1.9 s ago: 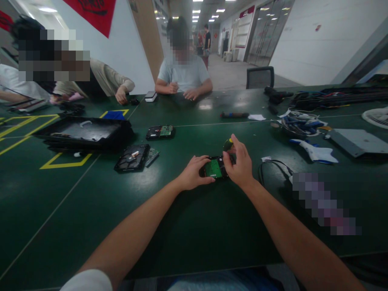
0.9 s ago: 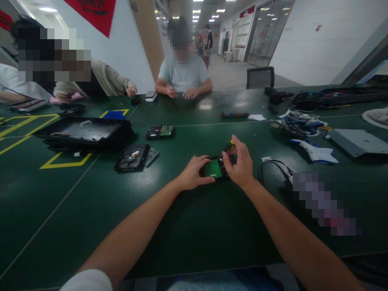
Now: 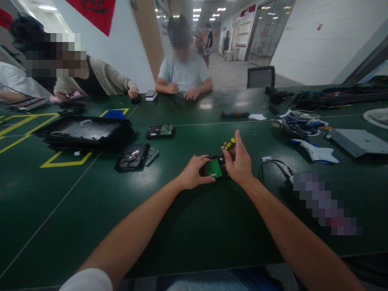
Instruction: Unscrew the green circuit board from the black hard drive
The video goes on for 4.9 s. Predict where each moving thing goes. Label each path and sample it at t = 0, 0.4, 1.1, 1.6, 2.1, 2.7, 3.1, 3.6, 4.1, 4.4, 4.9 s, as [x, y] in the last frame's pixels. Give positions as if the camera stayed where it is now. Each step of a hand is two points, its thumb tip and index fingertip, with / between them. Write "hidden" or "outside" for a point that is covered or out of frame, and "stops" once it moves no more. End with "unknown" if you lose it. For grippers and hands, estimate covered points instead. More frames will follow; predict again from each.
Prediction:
yellow and black screwdriver: [227, 147] [226, 144] [224, 142] [223, 141] [227, 145] stops
right hand: [225, 151]/[236, 131] [221, 145]/[224, 130] [226, 140]/[223, 129] [223, 143]/[224, 131] [225, 149]/[232, 131] stops

